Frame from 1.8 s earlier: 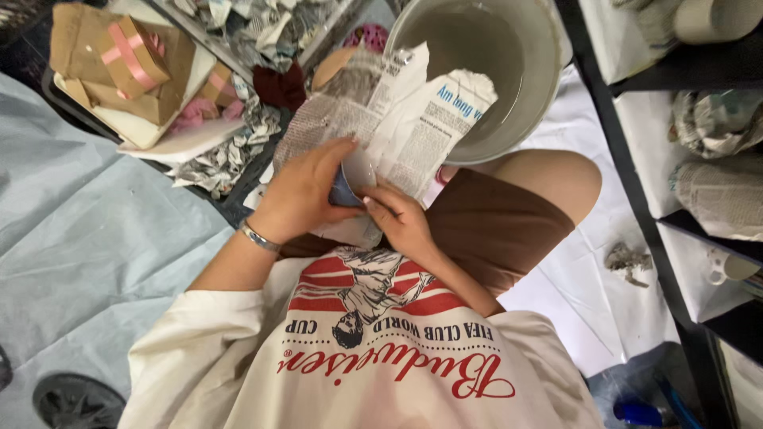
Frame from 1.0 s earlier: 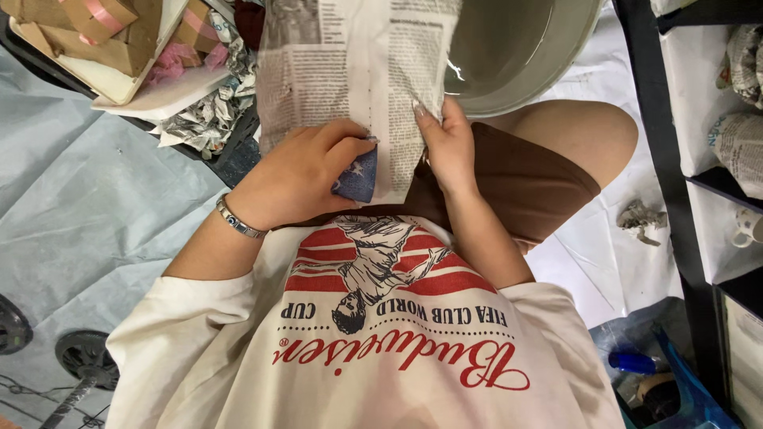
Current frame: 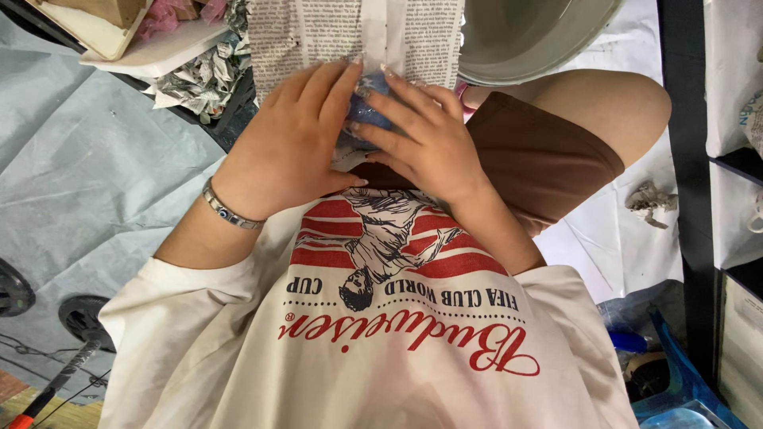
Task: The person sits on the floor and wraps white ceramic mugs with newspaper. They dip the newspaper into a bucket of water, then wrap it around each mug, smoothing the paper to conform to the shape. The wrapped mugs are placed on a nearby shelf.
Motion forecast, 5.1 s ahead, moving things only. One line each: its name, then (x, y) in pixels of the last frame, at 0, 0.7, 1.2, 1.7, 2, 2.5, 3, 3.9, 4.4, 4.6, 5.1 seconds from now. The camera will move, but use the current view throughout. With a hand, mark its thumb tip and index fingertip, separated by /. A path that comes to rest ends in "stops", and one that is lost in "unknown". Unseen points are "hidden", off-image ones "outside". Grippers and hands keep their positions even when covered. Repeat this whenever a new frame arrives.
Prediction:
blue ceramic mug with white interior: (370, 105) (379, 95) (375, 93) (379, 91) (375, 117) (394, 102) hidden hidden hidden hidden hidden
newspaper sheet: (358, 42) (370, 33) (375, 36) (378, 39) (368, 60) (378, 58) (364, 67) (379, 46) (379, 71) (379, 68) (385, 53)
left hand: (357, 181)/(356, 62) (367, 131)/(367, 53) (364, 130)/(361, 61) (362, 130)/(360, 59) (361, 158)/(338, 119) (371, 152)/(386, 91) (398, 133)/(409, 86) (381, 98)/(378, 23) (390, 89)/(371, 0) (377, 150)/(363, 47) (374, 70)/(366, 6)
right hand: (375, 158)/(359, 128) (389, 131)/(381, 72) (394, 167)/(395, 59) (410, 142)/(411, 127) (411, 154)/(415, 145) (413, 131)/(414, 125) (421, 101)/(419, 94) (394, 113)/(386, 56) (394, 136)/(387, 48) (390, 124)/(375, 30) (385, 106)/(391, 1)

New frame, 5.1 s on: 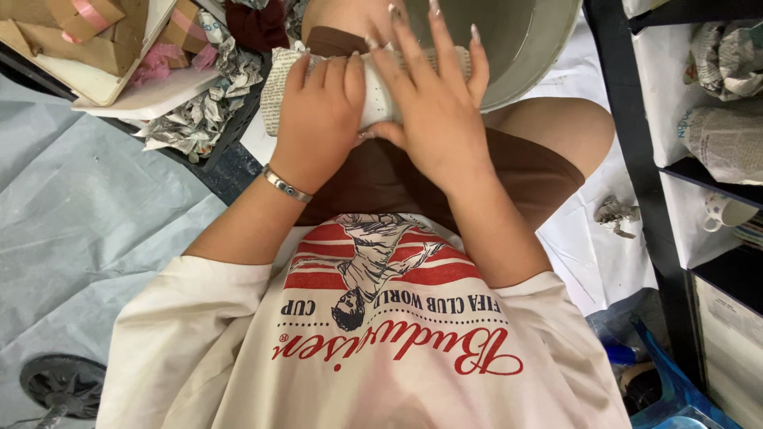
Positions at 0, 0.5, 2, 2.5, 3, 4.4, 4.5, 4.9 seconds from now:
blue ceramic mug with white interior: hidden hidden hidden (401, 200) (450, 228) (466, 163) (475, 168) (473, 181)
newspaper sheet: (372, 89) (372, 90) (414, 215) (443, 216) (483, 196) (468, 156) (476, 137) (477, 143)
left hand: (362, 105)/(354, 52) (360, 135)/(353, 63) (386, 180)/(402, 170) (410, 237)/(396, 169) (427, 289)/(447, 187) (391, 191)/(416, 159) (383, 176)/(406, 148) (427, 244)/(439, 176)
right hand: (374, 134)/(376, 48) (397, 117)/(369, 73) (394, 210)/(423, 147) (494, 174)/(470, 166) (462, 314)/(583, 238) (454, 208)/(479, 147) (454, 215)/(485, 148) (432, 220)/(486, 151)

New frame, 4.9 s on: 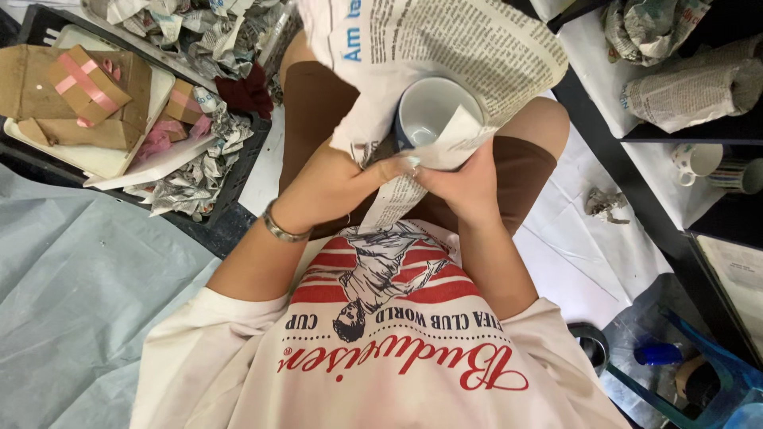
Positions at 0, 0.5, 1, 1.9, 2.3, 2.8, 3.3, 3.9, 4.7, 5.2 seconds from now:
blue ceramic mug with white interior: (435, 117) (424, 105) (407, 106) (324, 105) (347, 109) (347, 116) (350, 114) (335, 126) (343, 146) (344, 155)
newspaper sheet: (429, 83) (431, 94) (419, 114) (345, 95) (314, 106) (310, 102) (308, 103) (313, 102) (312, 120) (312, 127)
left hand: (406, 164)/(404, 109) (402, 142)/(386, 127) (369, 104)/(375, 109) (337, 132)/(290, 55) (349, 170)/(340, 94) (343, 168)/(350, 95) (349, 165)/(349, 91) (324, 164)/(343, 99) (338, 191)/(336, 129) (339, 196)/(333, 130)
right hand: (414, 168)/(445, 103) (418, 157)/(441, 98) (424, 133)/(429, 103) (353, 119)/(334, 105) (355, 147)/(341, 124) (351, 147)/(337, 125) (352, 144)/(338, 123) (348, 164)/(352, 132) (366, 172)/(374, 167) (370, 180)/(371, 175)

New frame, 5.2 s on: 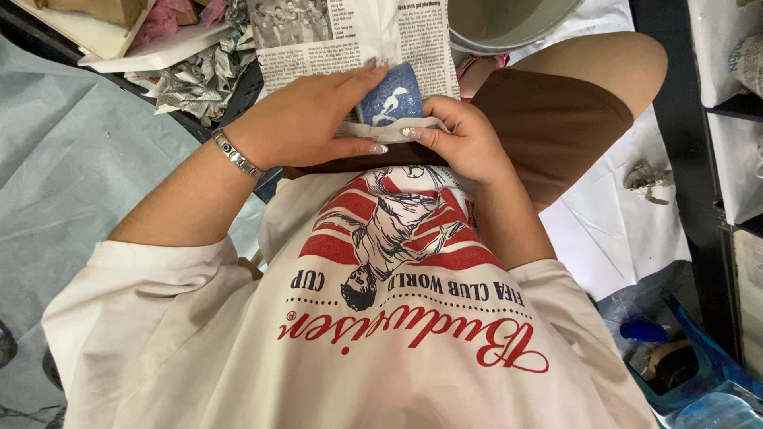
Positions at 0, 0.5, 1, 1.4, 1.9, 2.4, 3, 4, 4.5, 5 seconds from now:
blue ceramic mug with white interior: (389, 98) (383, 102) (382, 103) (382, 98) hidden hidden hidden hidden hidden (445, 150)
newspaper sheet: (355, 54) (358, 56) (357, 60) (364, 67) (362, 85) (382, 85) (377, 72) (398, 126) (420, 141) (453, 60)
left hand: (376, 151)/(386, 65) (376, 147)/(382, 74) (386, 149)/(394, 70) (393, 129)/(389, 83) (402, 175)/(395, 108) (403, 137)/(391, 67) (384, 105)/(371, 28) (387, 87)/(406, 57) (413, 138)/(450, 70) (460, 226)/(476, 102)
right hand: (411, 133)/(412, 126) (413, 127)/(411, 128) (412, 118)/(411, 120) (413, 103)/(414, 108) (406, 79)/(420, 97) (436, 90)/(468, 34) (397, 108)/(386, 30) (396, 103)/(411, 90) (459, 77)/(428, 78) (523, 228)/(552, 198)

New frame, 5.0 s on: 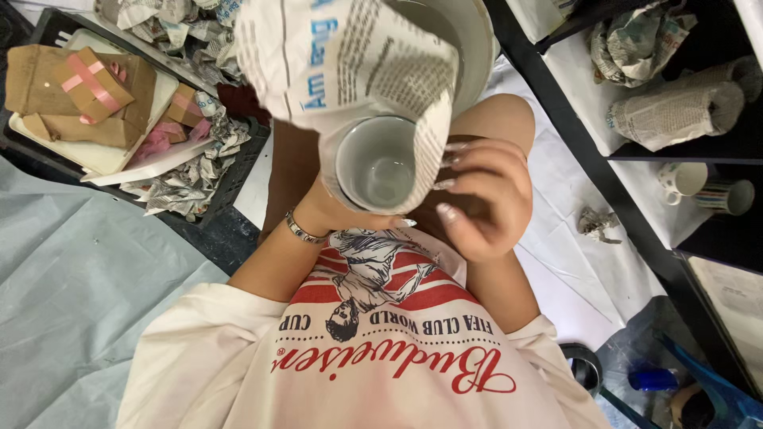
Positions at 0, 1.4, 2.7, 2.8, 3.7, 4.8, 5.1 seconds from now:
newspaper sheet: (370, 105) (414, 195) (419, 157) (407, 145) (392, 162) (389, 153) (360, 135)
left hand: (403, 220)/(392, 129) (422, 247)/(433, 164) (427, 196)/(397, 118) (422, 188)/(390, 112) (414, 181)/(398, 116) (391, 155)/(401, 113) (376, 142)/(392, 124)
right hand: (442, 206)/(456, 181) (450, 217)/(438, 203) (398, 185)/(448, 192) (402, 178)/(429, 175) (367, 205)/(377, 164) (363, 198)/(380, 148) (435, 184)/(468, 106)

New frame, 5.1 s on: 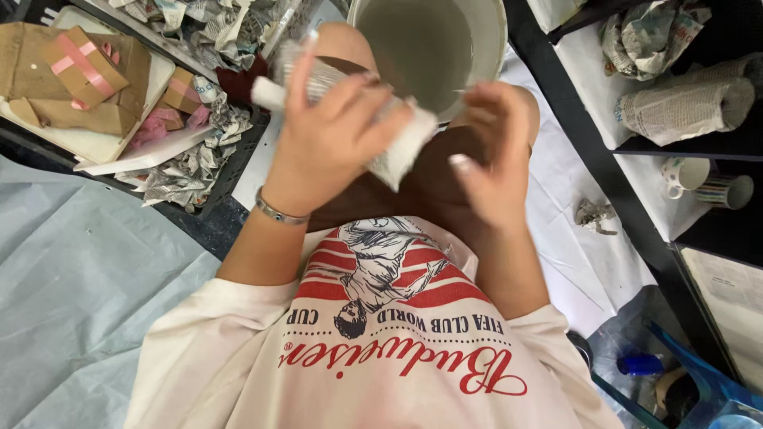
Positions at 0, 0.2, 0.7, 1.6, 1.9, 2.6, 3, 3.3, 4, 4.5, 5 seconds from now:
newspaper sheet: (364, 119) (396, 133) (369, 117) (321, 146) (314, 144) (322, 154) (326, 153) stops
left hand: (380, 127)/(398, 109) (413, 160)/(442, 157) (339, 118)/(365, 105) (346, 173)/(315, 114) (351, 176)/(329, 129) (346, 174)/(320, 134) (342, 178)/(296, 110) (344, 185)/(322, 134) (344, 170)/(341, 133) (353, 173)/(325, 109) (340, 184)/(307, 119)
right hand: (442, 171)/(476, 91) (480, 184)/(436, 112) (384, 180)/(387, 93) (346, 136)/(329, 98) (333, 144)/(308, 116) (332, 178)/(338, 154) (335, 163)/(322, 151) (334, 163)/(326, 149) (325, 195)/(316, 156) (310, 156)/(304, 114) (320, 178)/(316, 137)

